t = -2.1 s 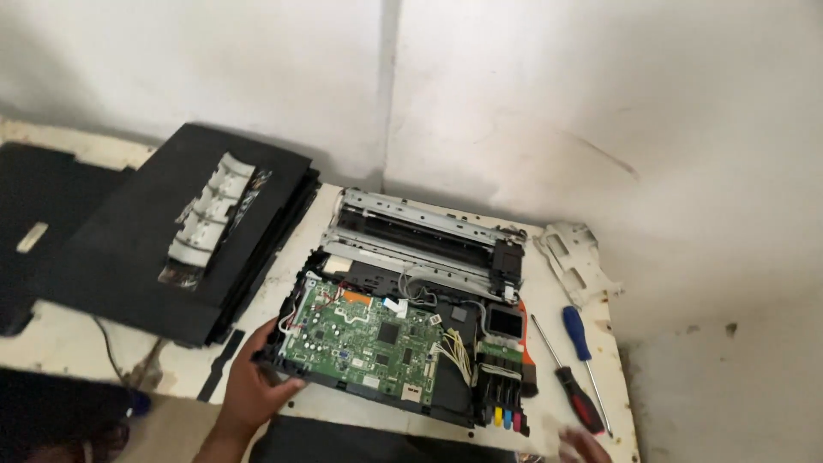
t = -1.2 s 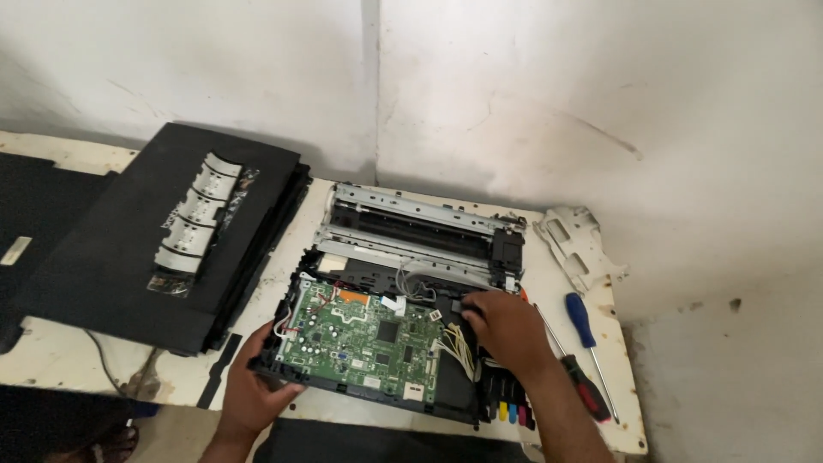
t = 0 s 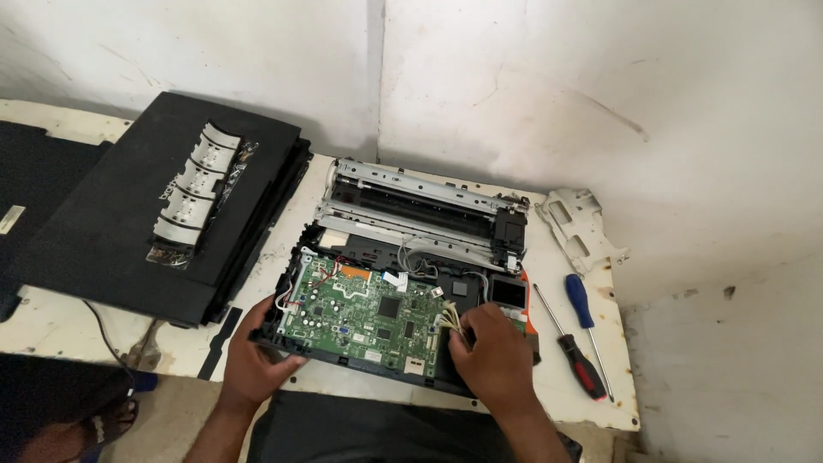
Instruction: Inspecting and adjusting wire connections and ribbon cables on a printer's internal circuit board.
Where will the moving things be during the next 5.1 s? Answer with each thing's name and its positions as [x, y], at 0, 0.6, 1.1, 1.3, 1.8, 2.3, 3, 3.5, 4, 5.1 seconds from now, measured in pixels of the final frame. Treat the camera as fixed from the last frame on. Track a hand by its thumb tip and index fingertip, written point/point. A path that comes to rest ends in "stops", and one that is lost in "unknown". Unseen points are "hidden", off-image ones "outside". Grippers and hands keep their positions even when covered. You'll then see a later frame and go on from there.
right hand: [454, 335]/[466, 339] [463, 342]/[471, 313] [472, 328]/[468, 318] [478, 322]/[481, 311] [469, 332]/[467, 313] [472, 320]/[465, 327] [455, 332]/[464, 335] [468, 325]/[479, 339] [444, 339]/[468, 348] [443, 342]/[443, 335]

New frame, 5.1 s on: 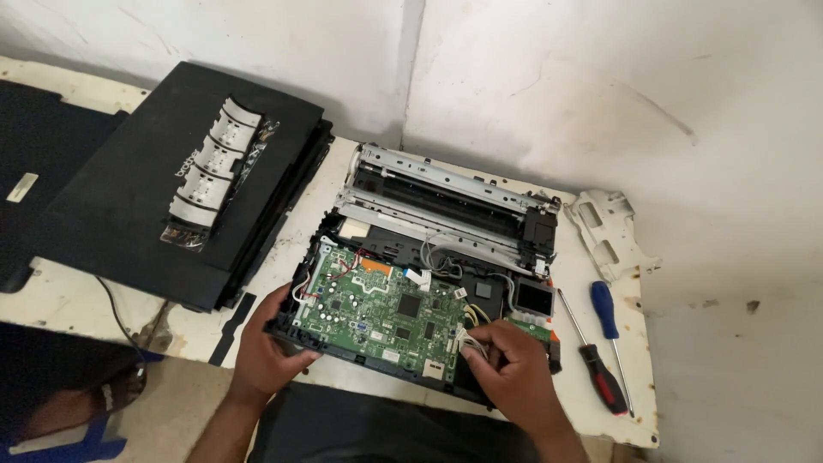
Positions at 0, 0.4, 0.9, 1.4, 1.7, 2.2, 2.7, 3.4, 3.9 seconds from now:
open printer chassis with green circuit board: [423, 279] [421, 280] [422, 279] [427, 276] [453, 280] [422, 277] [425, 280] [435, 284] [435, 284]
left hand: [319, 350]/[289, 285] [318, 354]/[288, 287] [315, 347]/[286, 285] [307, 332]/[288, 280] [262, 324]/[285, 289] [257, 324]/[281, 291] [254, 299]/[279, 287] [205, 403]/[184, 400] [173, 264]/[178, 237]
right hand: [465, 349]/[465, 342] [478, 361]/[472, 353] [456, 375]/[450, 354] [549, 403]/[569, 370] [518, 409]/[542, 370] [556, 398]/[546, 363] [560, 386]/[549, 366] [570, 377]/[560, 363] [564, 370]/[557, 358]

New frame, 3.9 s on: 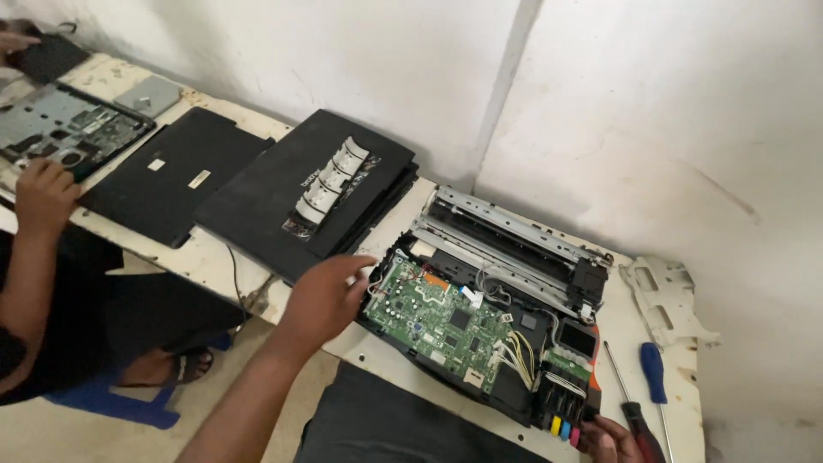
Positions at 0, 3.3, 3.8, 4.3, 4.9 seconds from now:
left hand: [284, 254]/[292, 235] [379, 317]/[381, 304] [382, 293]/[387, 291] [378, 301]/[384, 297] [385, 288]/[390, 290]
right hand: [603, 433]/[598, 422] [593, 447]/[596, 436] stops

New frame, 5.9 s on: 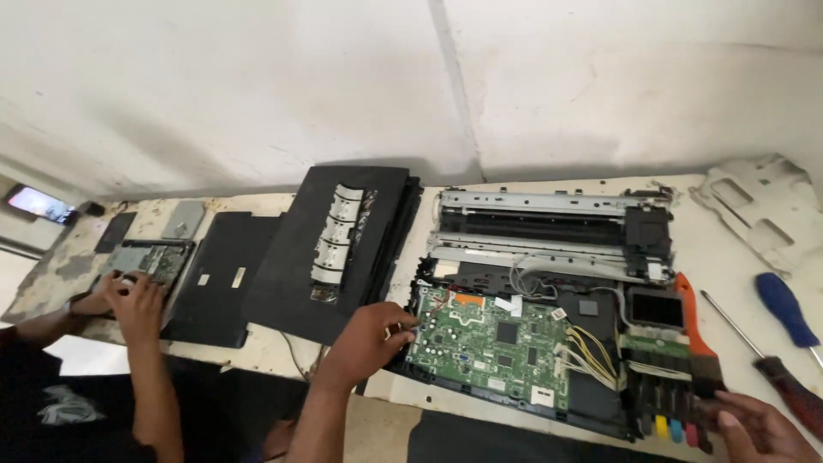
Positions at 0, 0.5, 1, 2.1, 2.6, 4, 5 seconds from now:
left hand: [414, 333]/[420, 321] [419, 329]/[423, 329] [418, 336]/[424, 324] [419, 338]/[420, 325] [410, 326]/[420, 324] [417, 337]/[406, 350] [418, 337]/[411, 341]
right hand: [719, 414]/[717, 395] [724, 413]/[720, 396] [729, 411]/[722, 395] [726, 416]/[721, 396] [725, 415]/[722, 396] [731, 422]/[726, 400] [733, 423]/[726, 399]

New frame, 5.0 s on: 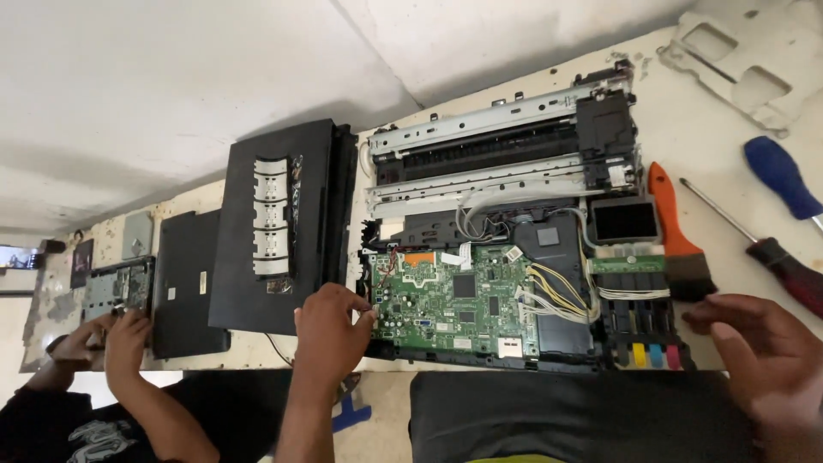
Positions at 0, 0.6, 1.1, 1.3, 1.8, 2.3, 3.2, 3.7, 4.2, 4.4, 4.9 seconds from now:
red and white wires with connector: [373, 309] [373, 305] [371, 301] [371, 298] [368, 305] [366, 296] [369, 297] [367, 298] [373, 299] [373, 296] [371, 289]
left hand: [374, 309]/[369, 315] [374, 311]/[363, 317] [372, 302]/[339, 317] [373, 300]/[348, 320] [373, 305]/[364, 318] [364, 298]/[366, 301] stops

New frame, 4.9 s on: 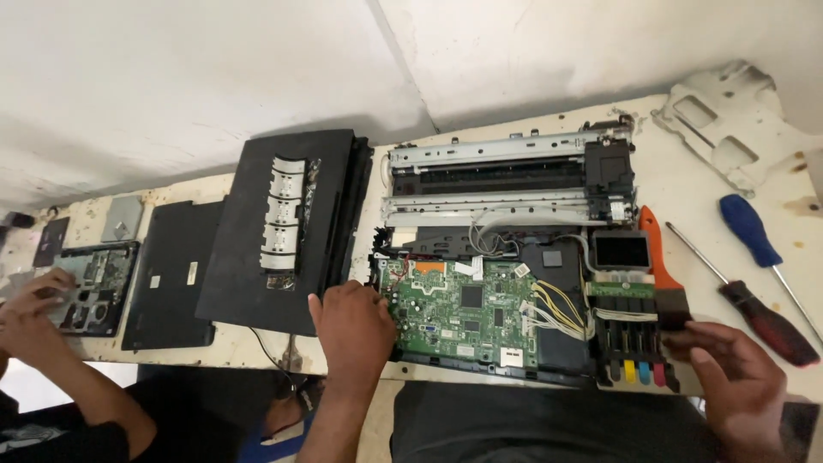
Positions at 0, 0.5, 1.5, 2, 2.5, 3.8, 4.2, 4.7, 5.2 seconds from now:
red and white wires with connector: [382, 290] [381, 284] [382, 290] [384, 292] [388, 292] [387, 291] [388, 291] [375, 273] [397, 268]
left hand: [381, 302]/[378, 306] [380, 291]/[382, 281] [381, 298]/[380, 291] [384, 298]/[383, 300] [385, 300]/[383, 294] [386, 291]/[383, 301] [377, 288]/[374, 302] [373, 278]/[374, 265] [392, 272]/[399, 272]

